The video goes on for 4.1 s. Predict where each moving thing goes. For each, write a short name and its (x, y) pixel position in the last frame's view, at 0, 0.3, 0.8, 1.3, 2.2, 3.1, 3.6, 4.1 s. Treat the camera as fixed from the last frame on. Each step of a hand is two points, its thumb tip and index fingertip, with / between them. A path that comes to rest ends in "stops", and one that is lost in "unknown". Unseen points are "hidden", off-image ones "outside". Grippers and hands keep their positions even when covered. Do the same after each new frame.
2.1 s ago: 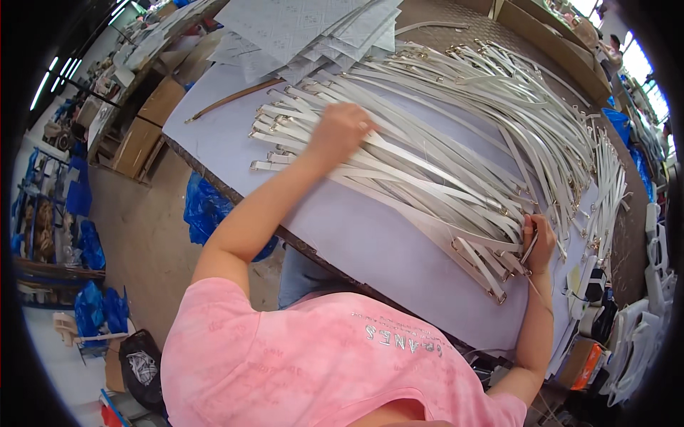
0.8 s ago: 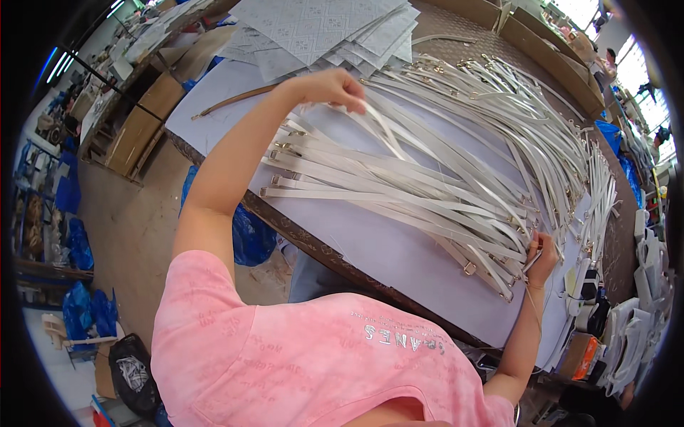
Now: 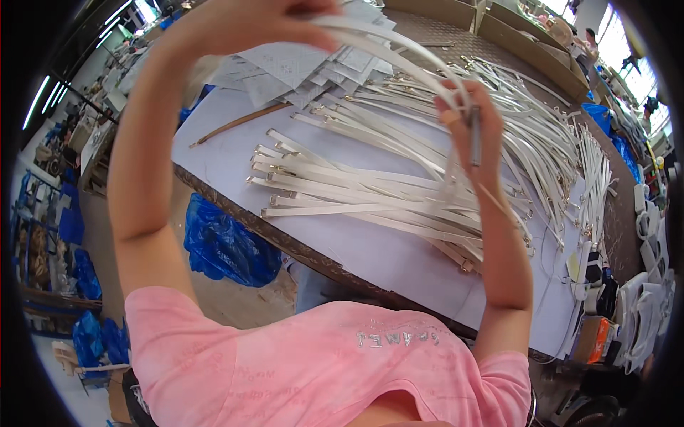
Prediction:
silver and white thread-burning pen: (474, 130) (514, 124) (485, 173) (483, 173) (527, 240) (528, 196) (527, 167) (486, 189)
small bunch of white buckled straps: (401, 51) (411, 108) (410, 170) (401, 171) (451, 228) hidden hidden hidden
white strap with gold buckle: hidden hidden hidden hidden hidden (441, 183) (446, 184) (455, 180)
left hand: (319, 49)/(310, 42) (181, 143)/(176, 134) (290, 140)/(299, 133) (188, 185)/(177, 182) (412, 211)/(436, 173) (440, 177)/(435, 175) (442, 174)/(443, 167) (450, 178)/(449, 174)
right hand: (437, 110)/(442, 84) (475, 113)/(475, 87) (457, 172)/(457, 145) (457, 165)/(461, 134) (510, 221)/(519, 204) unknown

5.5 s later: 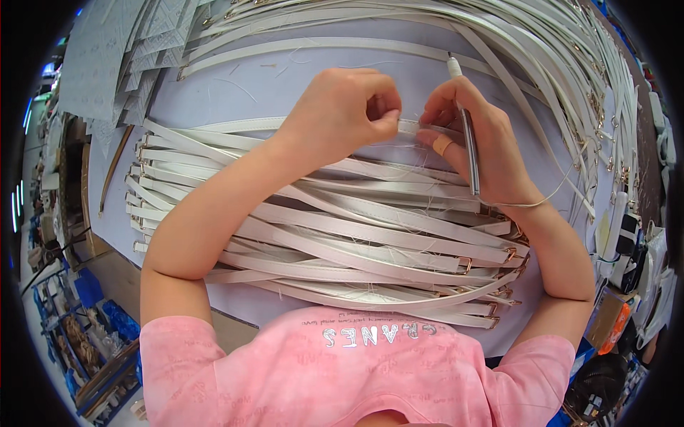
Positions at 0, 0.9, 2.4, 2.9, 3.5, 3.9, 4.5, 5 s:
silver and white thread-burning pen: (467, 126) (466, 126) (460, 157) (446, 141) (525, 98) (498, 120) (483, 135) (480, 135)
white strap with gold buckle: (404, 127) (399, 130) (384, 135) (374, 132) (395, 143) (385, 152) (389, 144) (390, 144)
left hand: (389, 117)/(386, 113) (392, 118)/(393, 112) (363, 131)/(362, 124) (370, 121)/(379, 117) (397, 134)/(402, 128) (395, 141)/(391, 135) (399, 130)/(393, 118) (402, 130)/(396, 115)
right hand: (431, 137)/(435, 111) (428, 139)/(430, 108) (445, 155)/(440, 142) (429, 132)/(425, 122) (535, 67)/(475, 64) (451, 123)/(449, 122) (428, 142)/(437, 133) (421, 144)/(432, 134)

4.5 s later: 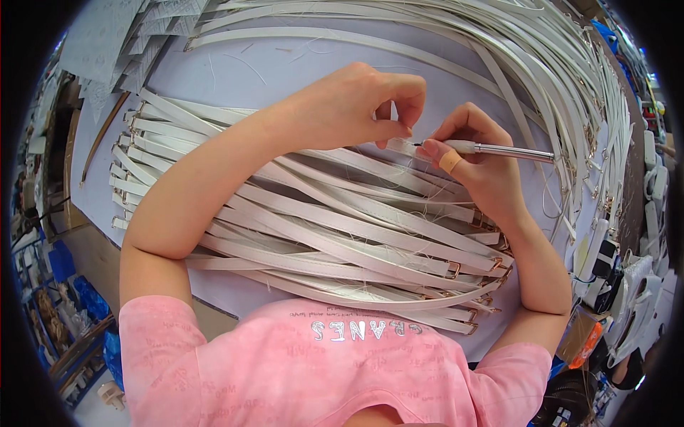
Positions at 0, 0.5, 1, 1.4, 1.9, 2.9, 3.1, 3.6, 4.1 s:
silver and white thread-burning pen: (484, 149) (481, 150) (510, 128) (486, 140) (480, 139) (476, 139) (476, 138) (499, 120) (471, 130)
white strap with gold buckle: (393, 145) (394, 146) (393, 138) (395, 138) (390, 138) (390, 137) (390, 137) (395, 137) (380, 134)
left hand: (405, 133)/(401, 121) (408, 133)/(404, 119) (383, 133)/(390, 118) (394, 130)/(396, 122) (396, 129)/(396, 124) (400, 124)/(395, 119) (399, 125)/(393, 121) (389, 130)/(382, 120) (385, 121)/(378, 117)
right hand: (430, 149)/(440, 142) (424, 150)/(436, 142) (458, 121)/(463, 113) (436, 138)/(444, 132) (430, 138)/(441, 132) (423, 139)/(433, 132) (423, 139)/(433, 132) (461, 111)/(463, 113) (418, 132)/(429, 127)

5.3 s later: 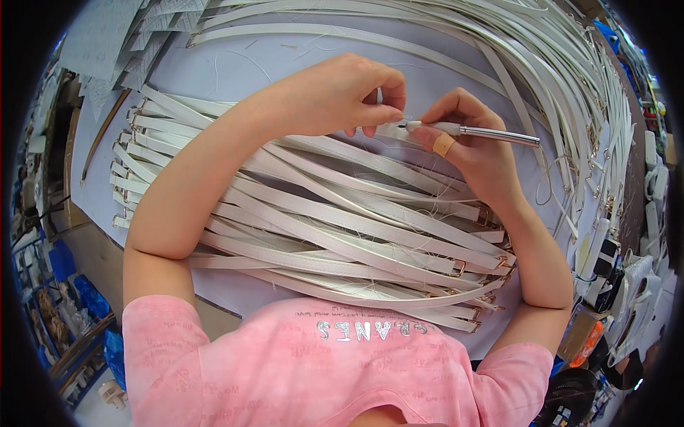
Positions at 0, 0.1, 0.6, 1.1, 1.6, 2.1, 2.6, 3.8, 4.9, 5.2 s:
silver and white thread-burning pen: (469, 130) (469, 130) (489, 117) (504, 133) (471, 129) (465, 131) (545, 123) (495, 128) (543, 130) (525, 131)
white strap with gold buckle: (383, 130) (383, 130) (366, 124) (393, 129) (393, 129) (391, 128) (438, 126) (416, 132) (374, 120) (383, 119)
left hand: (397, 117)/(384, 116) (398, 116)/(385, 117) (389, 68)/(381, 61) (372, 125)/(376, 120) (377, 126)/(377, 118) (377, 123)/(374, 117) (426, 133)/(430, 121) (409, 125)/(399, 119) (373, 113)/(378, 111) (388, 117)/(383, 115)
right hand: (417, 133)/(427, 125) (416, 134)/(425, 125) (445, 118)/(445, 109) (466, 125)/(466, 118) (420, 132)/(430, 127) (416, 136)/(425, 129) (522, 104)/(517, 103) (448, 129)/(454, 130) (511, 109)/(510, 104) (492, 113)/(493, 110)

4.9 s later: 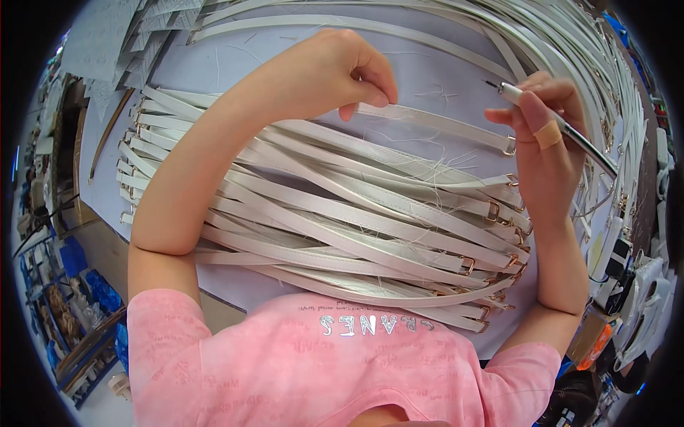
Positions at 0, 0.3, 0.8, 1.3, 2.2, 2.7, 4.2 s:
silver and white thread-burning pen: (556, 121) (537, 122) (531, 120) (516, 107) (516, 106) (517, 108) (534, 111)
white strap with gold buckle: (379, 111) (389, 110) (406, 116) (401, 116) (407, 119) (374, 106) (364, 48)
left hand: (377, 103)/(382, 101) (393, 107)/(388, 106) (388, 111)/(390, 104) (390, 107)/(385, 102) (386, 112)/(392, 109) (383, 69)/(375, 67) (408, 121)/(411, 103)
right hand: (522, 98)/(520, 93) (501, 102)/(502, 99) (494, 101)/(495, 102) (487, 92)/(488, 98) (487, 92)/(487, 97) (488, 94)/(488, 98) (501, 103)/(498, 105)

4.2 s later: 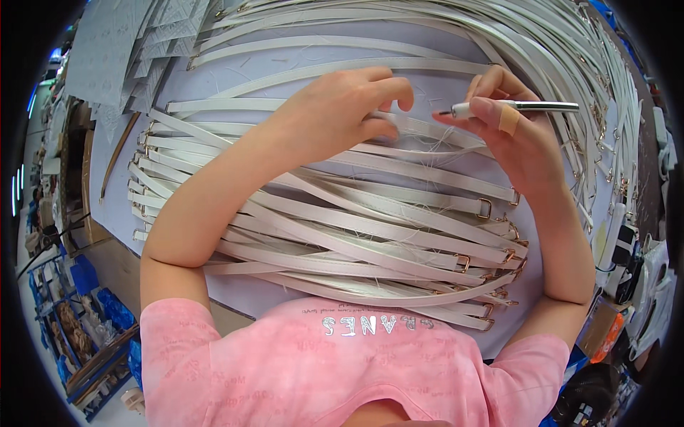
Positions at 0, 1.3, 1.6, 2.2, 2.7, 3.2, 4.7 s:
silver and white thread-burning pen: (511, 106) (499, 126) (496, 126) (519, 105) (496, 113) (484, 121) (479, 122)
white strap with gold buckle: (391, 121) (407, 122) (412, 124) (428, 125) (417, 123) (407, 121) (396, 130)
left hand: (394, 130)/(396, 113) (407, 111)/(413, 106) (416, 117)/(416, 112) (399, 131)/(412, 122) (403, 117)/(402, 118) (412, 98)/(406, 107) (403, 101)/(398, 115)
right hand: (477, 103)/(476, 105) (451, 126)/(463, 125) (447, 128)/(460, 125) (482, 97)/(484, 100) (455, 111)/(464, 114) (434, 128)/(447, 122) (430, 124)/(440, 122)

